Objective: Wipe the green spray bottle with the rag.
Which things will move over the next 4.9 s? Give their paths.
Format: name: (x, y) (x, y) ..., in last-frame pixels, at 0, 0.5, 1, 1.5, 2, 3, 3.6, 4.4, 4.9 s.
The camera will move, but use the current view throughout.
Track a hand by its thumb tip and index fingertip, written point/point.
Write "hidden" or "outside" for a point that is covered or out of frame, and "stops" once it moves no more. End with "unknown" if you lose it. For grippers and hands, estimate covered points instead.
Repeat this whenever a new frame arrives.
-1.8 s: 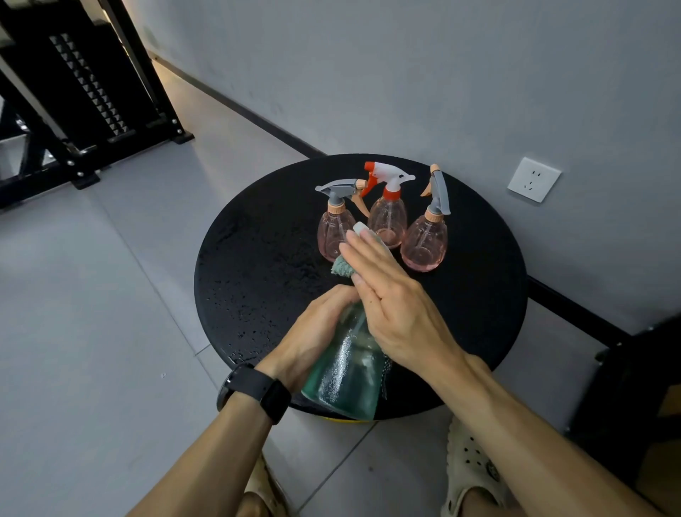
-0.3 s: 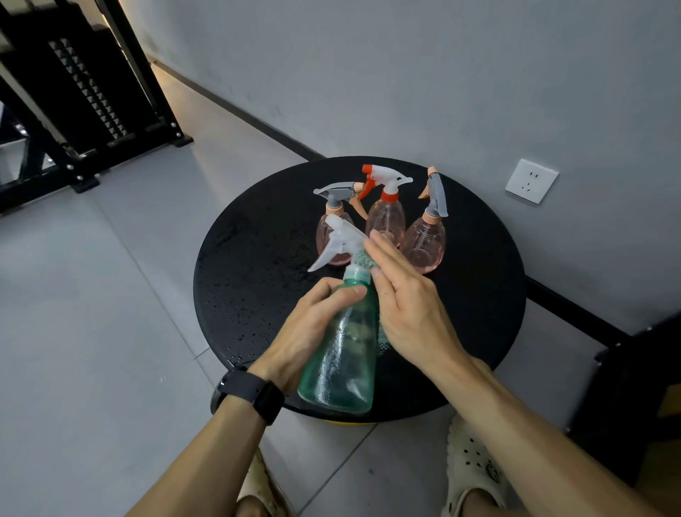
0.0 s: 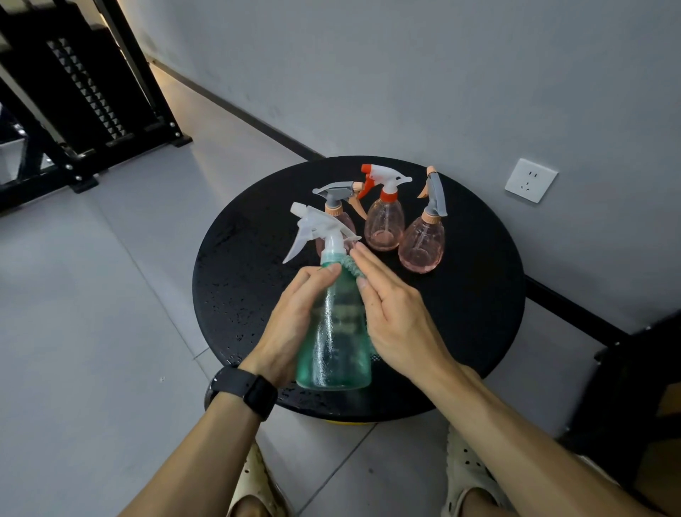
green spray bottle: (334, 309) (303, 295) (293, 291) (298, 285) (293, 288) (284, 281) (274, 285) (260, 274) (240, 260)
green textured rag: (352, 268) (322, 291) (316, 297) (357, 326) (322, 290) (363, 264) (368, 260) (369, 256) (367, 249)
left hand: (343, 264)/(344, 287) (300, 247)/(313, 266) (282, 247)/(302, 263) (286, 240)/(304, 254) (263, 252)/(301, 264) (273, 242)/(279, 252) (284, 263)/(265, 248) (270, 255)/(248, 242) (250, 243)/(224, 232)
right hand: (360, 279)/(353, 244) (333, 302)/(321, 268) (327, 306)/(314, 273) (349, 281)/(335, 260) (332, 295)/(328, 251) (372, 274)/(378, 233) (377, 271)/(381, 232) (376, 267)/(378, 229) (373, 259)/(375, 224)

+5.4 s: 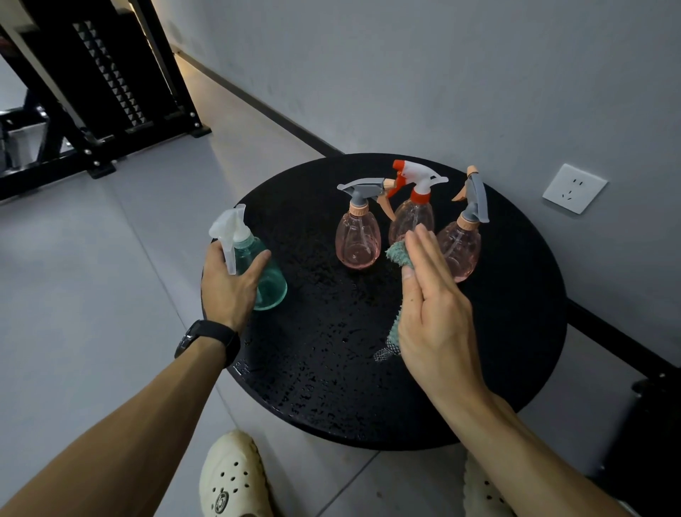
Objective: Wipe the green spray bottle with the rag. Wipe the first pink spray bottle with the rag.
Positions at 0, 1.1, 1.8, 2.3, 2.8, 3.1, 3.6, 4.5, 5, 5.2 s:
green textured rag: (399, 257) (421, 272) (439, 257) (418, 254) (418, 255) (419, 254) (431, 254) (391, 285) (358, 297) (360, 302)
pink spray bottle with gray head: (359, 228) (359, 228) (359, 228) (359, 228) (364, 232) (366, 232) (368, 243) (356, 307) (355, 314) (357, 314)
left hand: (266, 250)/(239, 235) (278, 314)/(261, 326) (340, 251)/(323, 256) (370, 206)/(349, 213) (375, 209)/(348, 205) (374, 209)/(353, 205) (380, 219)/(359, 212) (358, 263)/(364, 268) (352, 285)/(389, 275) (362, 276)/(401, 273)
right hand: (406, 269)/(410, 230) (441, 296)/(443, 244) (456, 283)/(463, 231) (435, 276)/(439, 228) (435, 278)/(440, 231) (435, 279)/(440, 230) (447, 274)/(451, 228) (405, 297)/(397, 248) (376, 310)/(362, 264) (375, 322)/(364, 269)

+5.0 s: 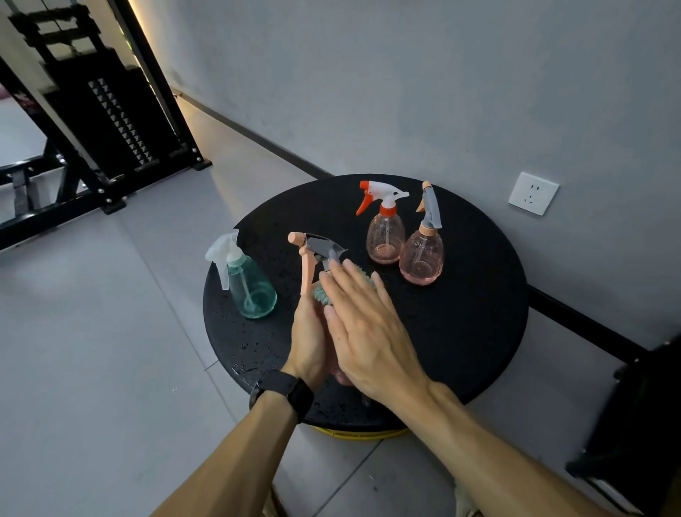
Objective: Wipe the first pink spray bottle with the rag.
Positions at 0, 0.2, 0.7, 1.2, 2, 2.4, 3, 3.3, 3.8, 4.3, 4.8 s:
green textured rag: (322, 293) (323, 297) (327, 296) (353, 299) (348, 294) (357, 286) (332, 290) (345, 273) (338, 289) (337, 266) (331, 262)
pink spray bottle with gray head: (328, 311) (329, 311) (331, 309) (346, 310) (334, 304) (344, 294) (327, 288) (344, 297) (337, 282) (335, 289) (326, 270)
left hand: (321, 286)/(351, 275) (328, 277)/(358, 273) (327, 254)/(355, 267) (339, 268)/(366, 271) (336, 255)/(361, 276) (351, 264)/(375, 287) (328, 256)/(363, 270) (341, 270)/(374, 267) (341, 254)/(363, 267) (337, 257)/(366, 262) (331, 244)/(358, 251)
right hand: (335, 302)/(326, 267) (335, 311)/(327, 271) (335, 305)/(329, 265) (331, 303)/(344, 250) (308, 344)/(344, 245) (319, 323)/(361, 239) (330, 297)/(336, 250) (344, 279)/(345, 239) (340, 298)/(339, 255) (338, 273)/(340, 237) (331, 268)/(335, 230)

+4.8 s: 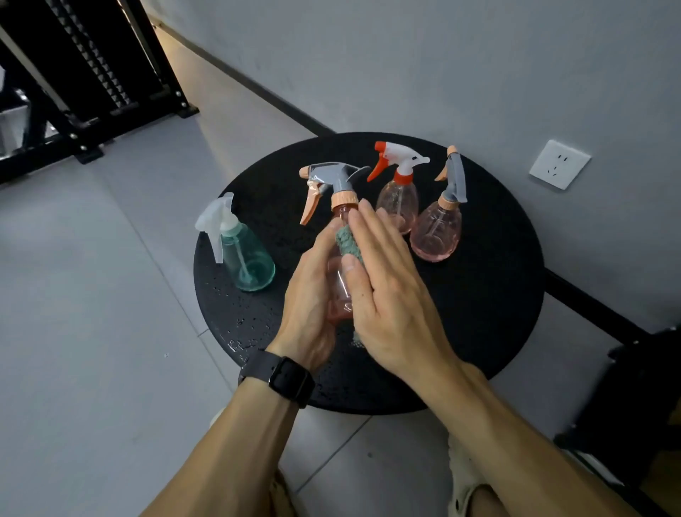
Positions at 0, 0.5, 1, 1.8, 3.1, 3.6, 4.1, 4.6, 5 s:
green textured rag: (348, 244) (357, 249) (376, 243) (368, 254) (379, 241) (388, 231) (379, 236) (396, 221) (394, 230)
pink spray bottle with gray head: (339, 252) (345, 256) (366, 271) (357, 262) (362, 257) (370, 257) (356, 244) (374, 252) (371, 249)
left hand: (348, 222)/(379, 231) (353, 226)/(383, 232) (377, 240)/(409, 264) (362, 229)/(397, 237) (364, 228)/(387, 240) (381, 239)/(398, 250) (358, 219)/(358, 223) (379, 232)/(378, 238) (373, 227)/(370, 233)
right hand: (349, 252)/(354, 204) (358, 258)/(364, 211) (379, 252)/(381, 206) (372, 265)/(377, 215) (380, 248)/(387, 202) (390, 237)/(391, 194) (383, 245)/(385, 200) (402, 226)/(397, 186) (398, 237)/(398, 193)

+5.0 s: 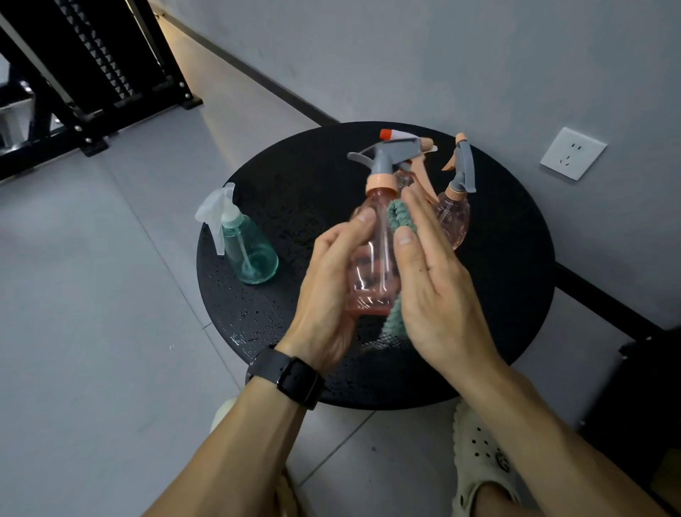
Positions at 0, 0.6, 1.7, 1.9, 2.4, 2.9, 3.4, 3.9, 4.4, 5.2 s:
green textured rag: (399, 219) (406, 208) (396, 215) (380, 227) (406, 207) (379, 227) (407, 206) (397, 210) (422, 197) (352, 224)
pink spray bottle with gray head: (376, 240) (384, 241) (371, 232) (358, 222) (382, 239) (354, 222) (382, 241) (368, 234) (365, 241) (341, 242)
left hand: (378, 216)/(374, 223) (390, 223)/(415, 229) (363, 217)/(391, 230) (348, 210)/(378, 225) (377, 224)/(407, 248) (348, 201)/(378, 214) (394, 224)/(410, 238) (385, 219)/(400, 230) (337, 204)/(392, 221) (329, 216)/(391, 210)
right hand: (403, 226)/(404, 180) (409, 215)/(406, 168) (399, 219)/(402, 171) (378, 238)/(393, 186) (409, 208)/(411, 164) (378, 239)/(391, 186) (414, 209)/(410, 168) (405, 214)/(400, 175) (434, 200)/(426, 162) (368, 234)/(371, 174)

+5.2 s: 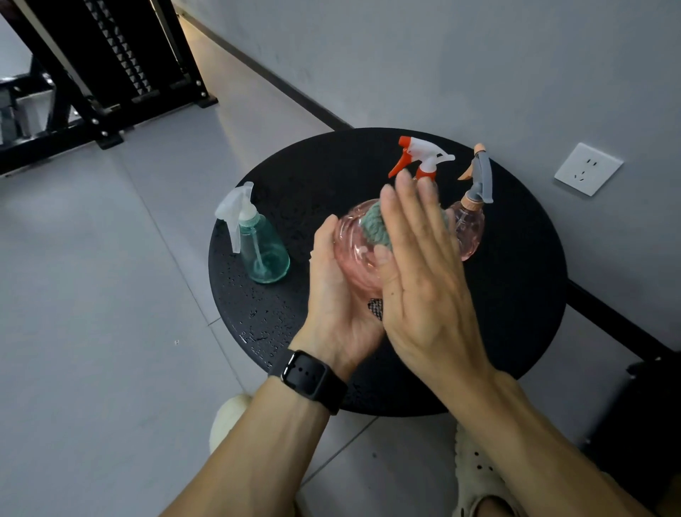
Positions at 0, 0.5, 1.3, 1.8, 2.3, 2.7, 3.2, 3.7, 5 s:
green textured rag: (376, 228) (377, 234) (388, 234) (420, 241) (415, 207) (428, 203) (429, 201) (431, 210) (438, 197)
pink spray bottle with gray head: (360, 245) (360, 245) (383, 258) (402, 263) (424, 304) (424, 299) (421, 287) (416, 272) (410, 271)
left hand: (349, 219)/(412, 216) (347, 216)/(410, 221) (392, 239)/(425, 253) (419, 313)/(434, 249) (434, 352)/(444, 278) (428, 349)/(440, 278) (423, 344)/(436, 272) (439, 319)/(425, 242) (426, 299)/(420, 247)
right hand: (391, 239)/(397, 179) (393, 247)/(396, 189) (395, 242)/(396, 189) (403, 237)/(411, 180) (418, 211)/(424, 159) (435, 208)/(438, 153) (435, 209)/(443, 151) (438, 219)/(441, 162) (448, 213)/(447, 159)

